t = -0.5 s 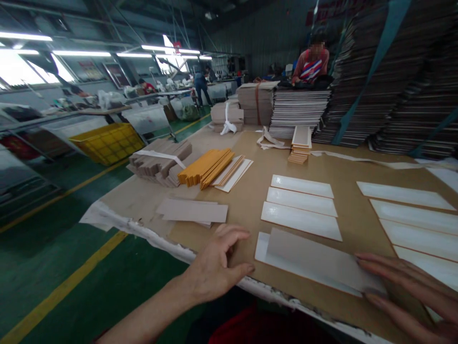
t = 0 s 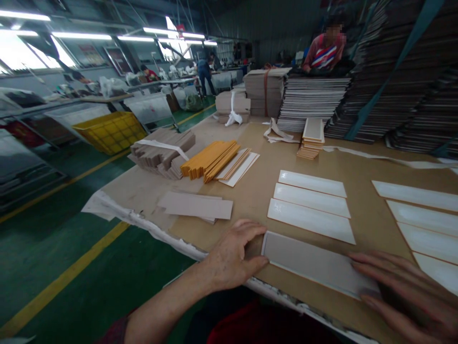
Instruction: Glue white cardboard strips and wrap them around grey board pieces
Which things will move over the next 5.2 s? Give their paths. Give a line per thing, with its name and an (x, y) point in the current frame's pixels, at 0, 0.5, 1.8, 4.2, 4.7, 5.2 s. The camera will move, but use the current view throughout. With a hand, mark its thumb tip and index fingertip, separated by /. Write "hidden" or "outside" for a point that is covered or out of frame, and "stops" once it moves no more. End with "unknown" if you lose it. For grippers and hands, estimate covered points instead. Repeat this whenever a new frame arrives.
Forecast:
white cardboard strip: (315, 268) (312, 267) (308, 258) (376, 195) (309, 121) (315, 128)
grey board piece: (318, 266) (316, 265) (308, 258) (376, 193) (309, 120) (315, 127)
left hand: (267, 261)/(272, 233) (267, 258)/(274, 236) (263, 250)/(271, 242) unknown
right hand: (370, 293)/(354, 266) (364, 287)/(351, 261) (358, 290)/(341, 264) (438, 211)/(421, 184) (313, 132)/(320, 129) (286, 155)/(292, 162)

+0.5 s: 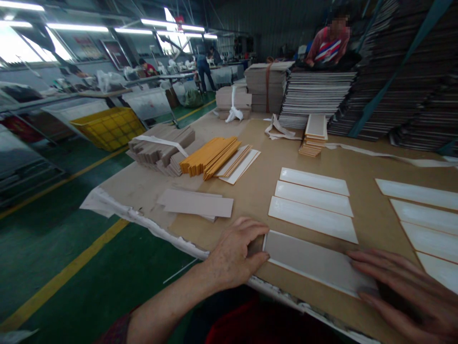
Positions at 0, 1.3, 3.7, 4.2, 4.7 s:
white cardboard strip: (315, 267) (310, 257) (384, 194) (313, 117) (319, 124)
grey board piece: (318, 265) (311, 257) (384, 192) (313, 116) (319, 123)
right hand: (368, 287)/(355, 260) (361, 290)/(344, 264) (449, 211)/(433, 183) (317, 128)/(324, 126) (289, 152)/(294, 160)

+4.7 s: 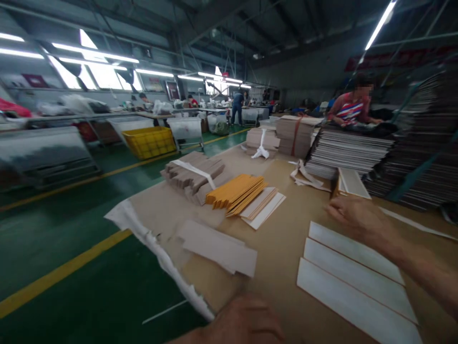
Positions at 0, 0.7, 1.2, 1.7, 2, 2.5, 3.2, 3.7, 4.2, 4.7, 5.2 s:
white cardboard strip: (352, 306) (352, 306) (348, 301) outside outside outside outside outside stops
grey board piece: (218, 248) (242, 223) (319, 274) outside outside outside outside outside stops
left hand: outside outside (310, 292)/(309, 259) (309, 336)/(310, 288) outside/(314, 298) outside/(314, 301) outside/(319, 314) (306, 333)/(315, 312) (304, 329)/(313, 311) stops
right hand: (321, 207)/(327, 216) (275, 259)/(272, 241) unknown

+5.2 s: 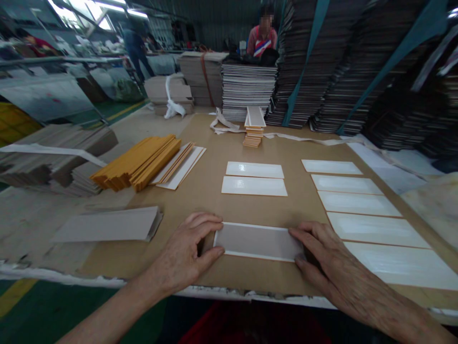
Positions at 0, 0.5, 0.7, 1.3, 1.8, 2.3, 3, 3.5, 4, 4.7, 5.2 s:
left hand: (220, 245)/(225, 231) (220, 245)/(225, 231) (220, 245)/(225, 231) (220, 245)/(225, 231) (220, 246)/(225, 231) (220, 245)/(225, 230) (220, 245)/(225, 229) (221, 247)/(226, 230) (222, 250)/(226, 232) (243, 292)/(241, 239) (241, 288)/(243, 242)
right hand: (302, 257)/(289, 235) (301, 258)/(288, 237) (303, 255)/(288, 236) (306, 250)/(293, 241) (306, 251)/(292, 225) (308, 253)/(293, 232) (308, 257)/(294, 241) (309, 259)/(293, 243) unknown

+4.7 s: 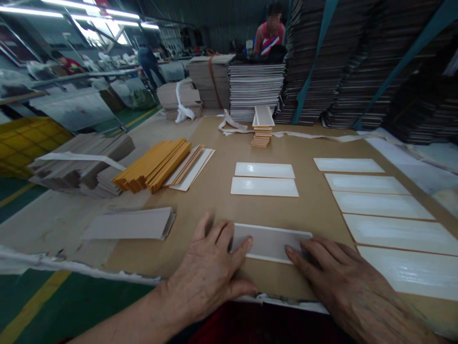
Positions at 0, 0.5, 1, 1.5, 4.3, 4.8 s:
white cardboard strip: (270, 244) (270, 245) (274, 262) (282, 271) (263, 120) (254, 113)
grey board piece: (270, 243) (270, 244) (274, 261) (282, 270) (263, 119) (254, 112)
left hand: (255, 294)/(252, 241) (252, 290)/(254, 243) (244, 306)/(251, 251) (244, 281)/(253, 250) (267, 104)/(267, 111) (183, 181)/(190, 182)
right hand: (327, 275)/(291, 253) (313, 268)/(298, 239) (314, 299)/(297, 270) (337, 301)/(311, 288) (263, 108)/(263, 113) (273, 140)/(286, 163)

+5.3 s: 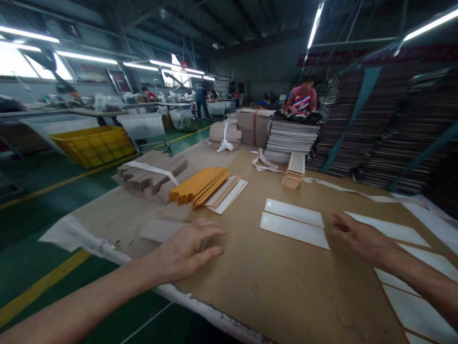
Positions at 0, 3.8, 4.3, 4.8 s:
white cardboard strip: (293, 230) (286, 272) (299, 273) (292, 268)
grey board piece: (163, 230) (220, 281) (322, 236) (305, 267)
left hand: (221, 249)/(228, 238) (227, 293)/(232, 256) (254, 247)/(254, 217) (258, 271)/(261, 239)
right hand: (333, 229)/(328, 226) (309, 323)/(294, 294) (365, 277)/(351, 250) (347, 292)/(332, 267)

